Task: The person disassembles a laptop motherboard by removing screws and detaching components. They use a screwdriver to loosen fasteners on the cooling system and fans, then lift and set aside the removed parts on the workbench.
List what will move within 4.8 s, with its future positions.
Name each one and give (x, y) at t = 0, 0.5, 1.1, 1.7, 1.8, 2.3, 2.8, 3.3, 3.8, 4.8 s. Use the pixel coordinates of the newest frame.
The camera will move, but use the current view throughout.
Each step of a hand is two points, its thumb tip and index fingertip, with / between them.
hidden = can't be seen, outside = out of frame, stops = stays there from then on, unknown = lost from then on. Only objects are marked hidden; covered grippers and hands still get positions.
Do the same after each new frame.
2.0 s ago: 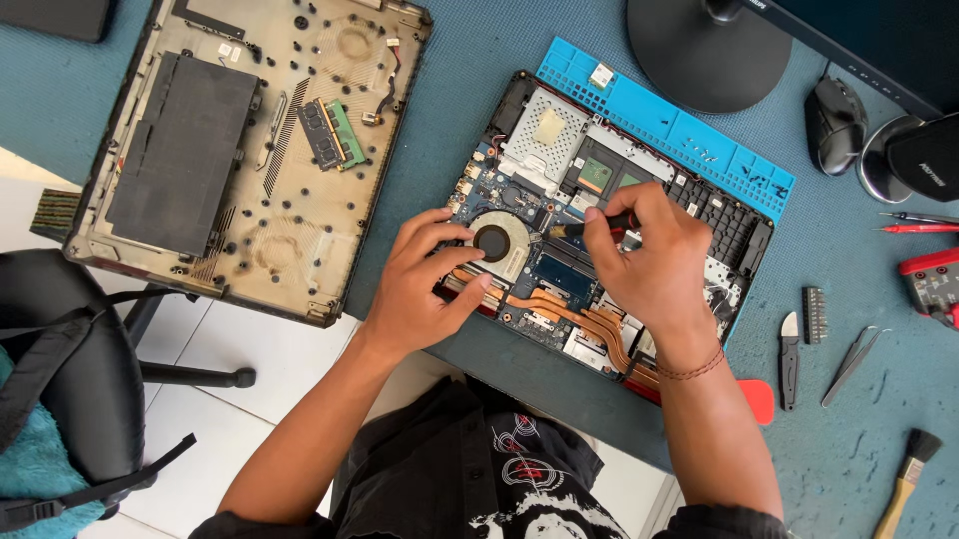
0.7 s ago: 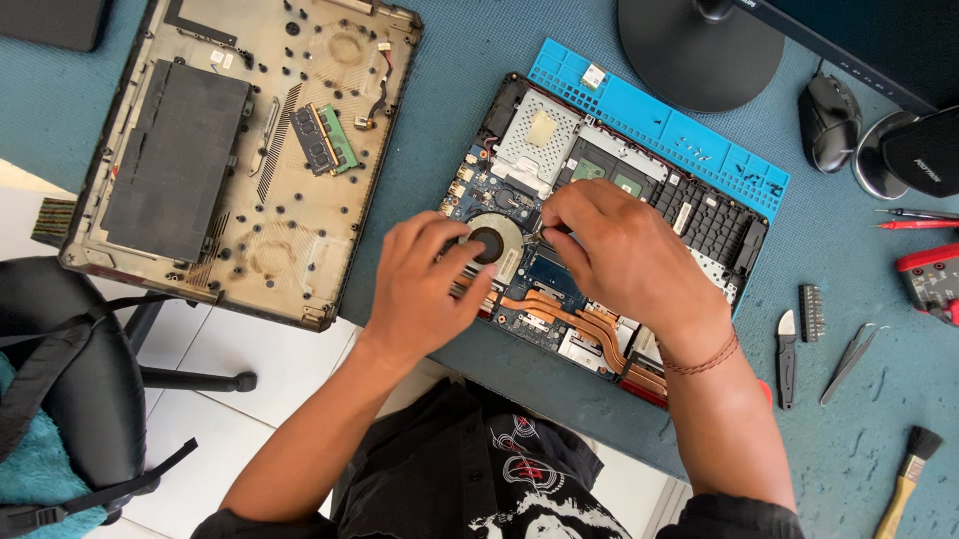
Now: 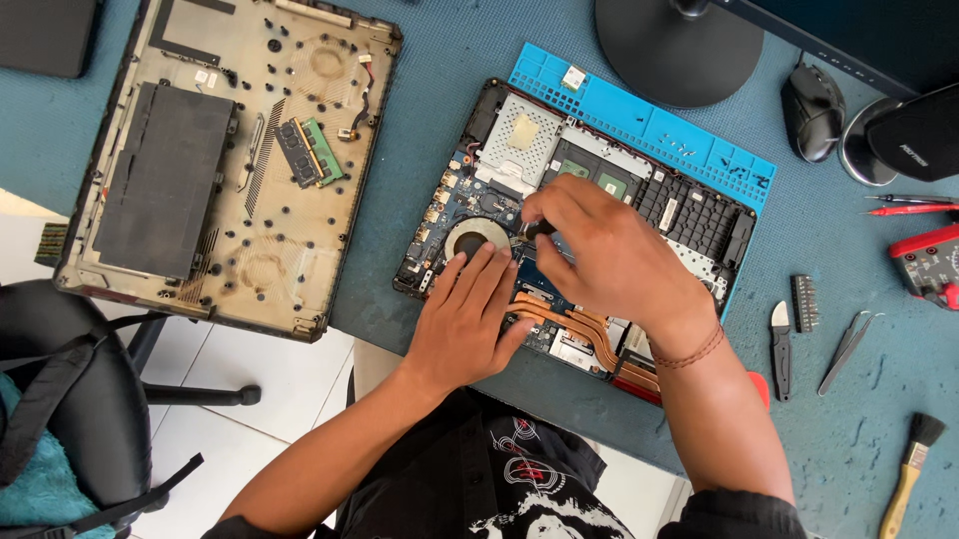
black and red screwdriver: (539, 226) (539, 218) (543, 211) (543, 217) (551, 210) (553, 214) (547, 217) (552, 213) (564, 209) (619, 244)
left hand: (537, 322)/(516, 266) (537, 325)/(515, 267) (535, 324)/(516, 271) (545, 326)/(521, 268) (552, 322)/(520, 259) (551, 310)/(512, 249) (541, 304)/(508, 248) (532, 304)/(509, 250) (530, 298)/(509, 248) (535, 279)/(539, 272)
right hand: (535, 235)/(532, 221) (522, 223)/(529, 207) (533, 213)/(533, 205) (528, 223)/(529, 210) (537, 206)/(545, 194) (535, 210)/(543, 205) (537, 225)/(535, 209) (538, 216)/(543, 199) (554, 208)/(557, 199) (634, 218)/(638, 228)

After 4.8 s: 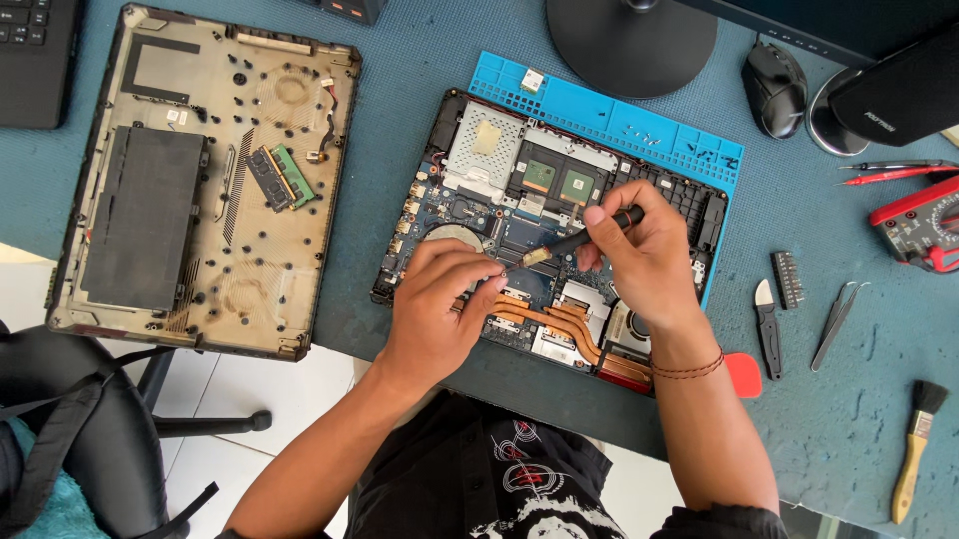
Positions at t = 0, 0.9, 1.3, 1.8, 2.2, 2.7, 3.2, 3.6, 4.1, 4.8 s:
black and red screwdriver: (581, 237) (576, 258) (570, 281) (569, 279) (557, 284) (531, 286) (528, 286) (528, 290) (464, 227) (431, 233)
left hand: (501, 279)/(503, 271) (504, 275)/(509, 268) (510, 301)/(513, 293) (509, 313)/(515, 296) (501, 317)/(501, 300) (471, 314)/(469, 309) (465, 314)/(462, 309) (465, 320)/(465, 314) (432, 284)/(402, 242) (448, 311)/(402, 259)
right hand: (592, 210)/(598, 220) (586, 240)/(601, 243) (580, 267)/(597, 269) (582, 262)/(589, 261) (563, 269)/(577, 265) (533, 274)/(547, 270) (538, 268)/(549, 268) (529, 279)/(546, 278) (466, 219)/(474, 210) (423, 238)/(431, 223)

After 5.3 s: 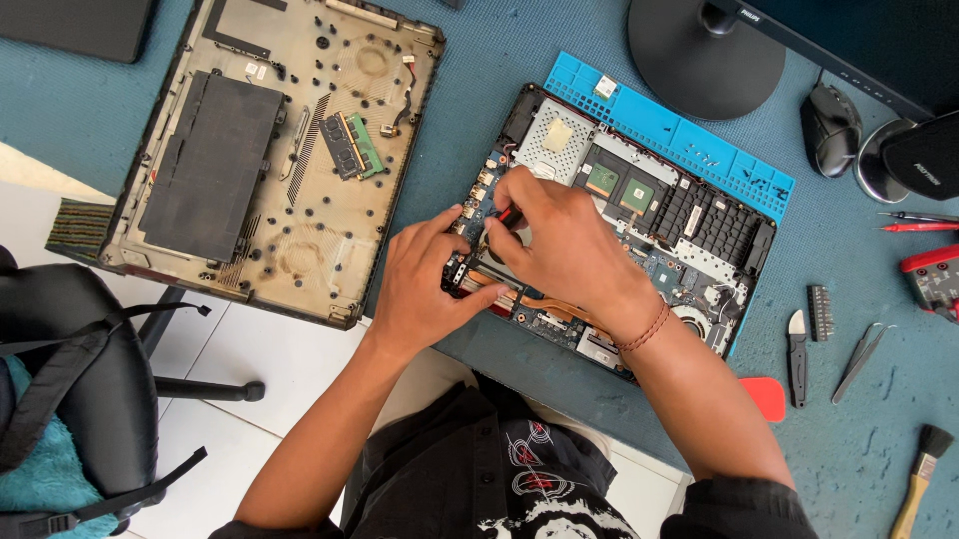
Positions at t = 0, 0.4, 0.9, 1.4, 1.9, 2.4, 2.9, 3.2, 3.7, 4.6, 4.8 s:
black and red screwdriver: (506, 219) (487, 229) hidden hidden hidden (486, 238) (490, 237) (491, 237) (488, 235) (495, 229) (497, 228)
left hand: (507, 291)/(466, 254) (503, 289)/(462, 252) (501, 286)/(464, 242) (504, 287)/(471, 234) (506, 282)/(478, 239) (503, 277)/(479, 234) (505, 282)/(479, 234) (500, 283)/(477, 235) (501, 280)/(478, 234) (498, 273)/(472, 263) (497, 272)/(471, 265)
right hand: (490, 220)/(504, 209) (469, 229)/(491, 221) (483, 252)/(476, 240) (472, 226)/(494, 219) (473, 235)/(474, 230) (485, 246)/(479, 230) (477, 252)/(476, 227) (480, 253)/(475, 224) (490, 247)/(477, 227) (486, 239)/(482, 218) (483, 237)/(487, 211)

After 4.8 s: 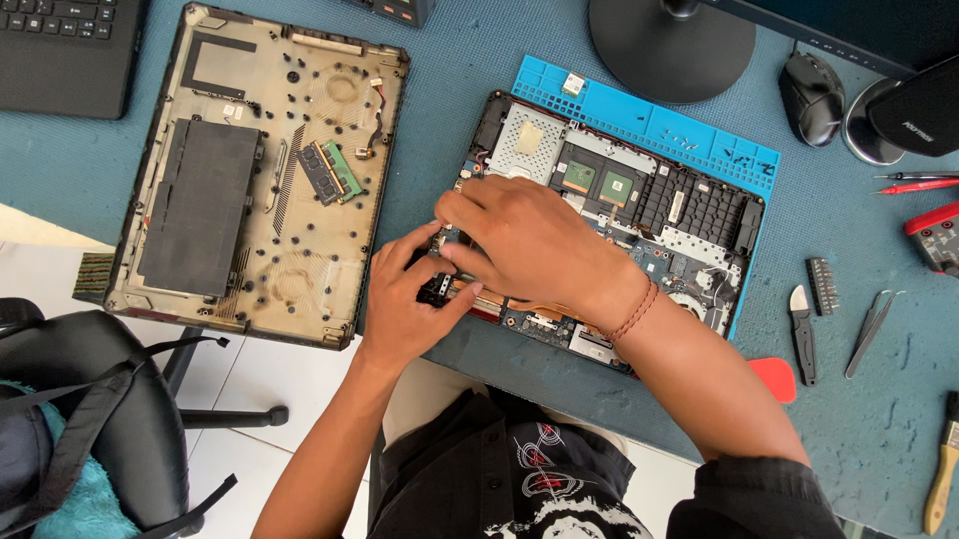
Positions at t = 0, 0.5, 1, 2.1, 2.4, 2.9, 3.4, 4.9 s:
black and red screwdriver: (466, 240) (468, 242) (504, 209) (666, 293) (681, 305) (675, 298) (669, 299) (608, 340)
left hand: (477, 281)/(451, 277) (478, 285)/(447, 260) (477, 281)/(450, 257) (591, 293)/(594, 291) (611, 309)/(612, 307) (616, 307)/(607, 296) (613, 292)/(611, 288) (546, 333)/(537, 329)
right hand: (452, 250)/(454, 224) (464, 258)/(444, 229) (489, 213)/(482, 192) (682, 291)/(691, 290) (703, 306)/(711, 306) (702, 296)/(706, 295) (682, 300)/(695, 300) (618, 347)/(625, 348)

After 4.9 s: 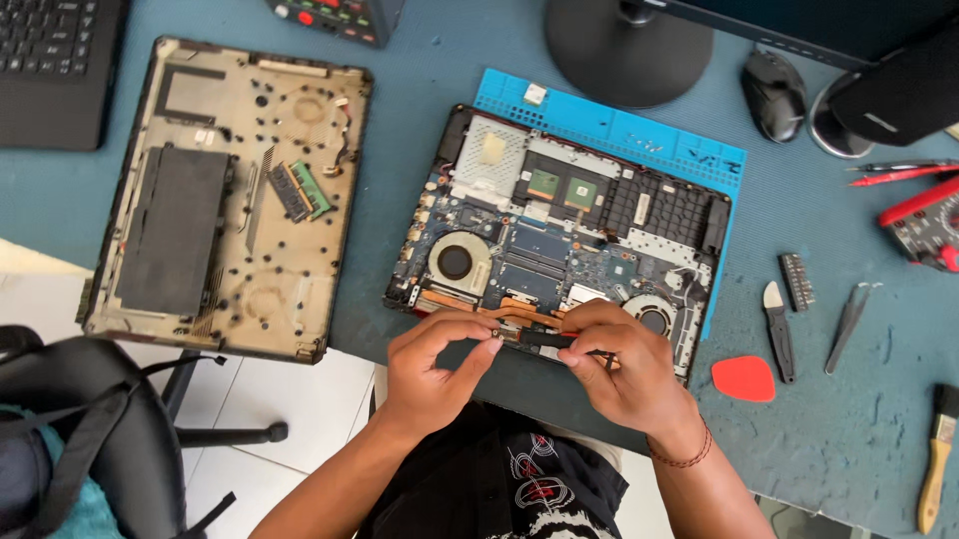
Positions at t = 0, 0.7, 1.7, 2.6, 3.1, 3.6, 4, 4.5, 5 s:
black and red screwdriver: (557, 341) (499, 321) (507, 319) (517, 315) (517, 315) (555, 277) (552, 242) (544, 238) (591, 227)
left hand: (499, 337)/(490, 333) (443, 338)/(438, 328) (462, 351)/(452, 338) (470, 340)/(465, 333) (473, 334)/(465, 322) (377, 294)/(400, 241) (368, 304)/(413, 238) (376, 305)/(420, 241) (358, 310)/(412, 242)
right hand: (568, 348)/(574, 349) (513, 324)/(523, 321) (515, 318)/(529, 312) (540, 310)/(557, 305) (530, 310)/(547, 306) (562, 265)/(581, 263) (559, 228)/(576, 230) (544, 225)/(559, 229) (601, 204)/(618, 213)

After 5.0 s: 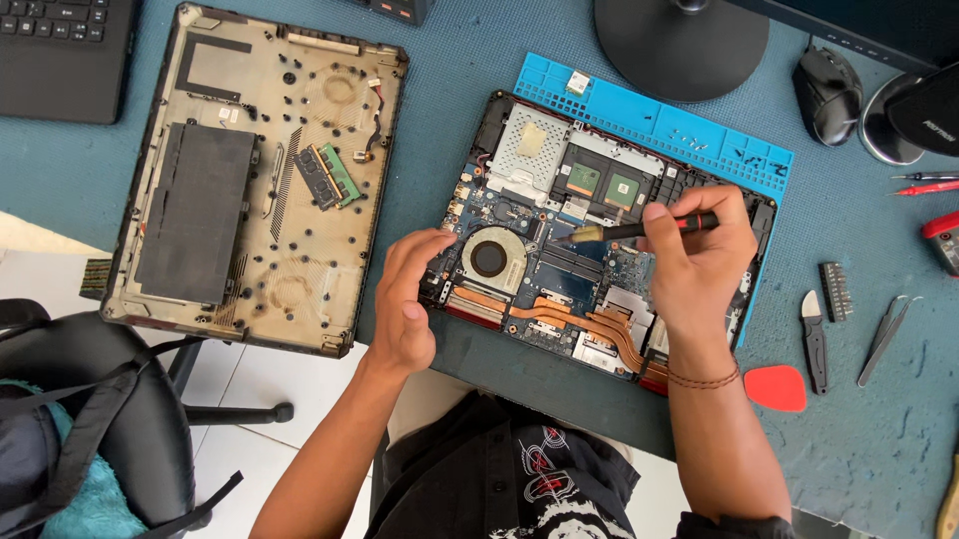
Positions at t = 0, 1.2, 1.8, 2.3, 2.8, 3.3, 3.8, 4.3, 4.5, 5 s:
black and red screwdriver: (643, 229) (623, 228) (574, 209) (550, 210) (572, 210) (653, 239) (640, 249) (641, 250) (642, 250) (650, 249)
left hand: (403, 310)/(454, 237) (510, 294)/(488, 234) (425, 274)/(441, 214) (388, 285)/(445, 217) (387, 290)/(450, 221) (494, 284)/(480, 234) (532, 291)/(492, 227) (527, 295)/(493, 238) (521, 294)/(496, 231) (490, 214)/(504, 206)
right hand: (656, 206)/(674, 216) (633, 214)/(660, 191) (584, 206)/(612, 177) (572, 196)/(576, 148) (584, 198)/(600, 150) (668, 211)/(679, 170) (651, 229)/(665, 187) (654, 228)/(664, 188) (656, 230)/(667, 188) (664, 228)/(677, 185)

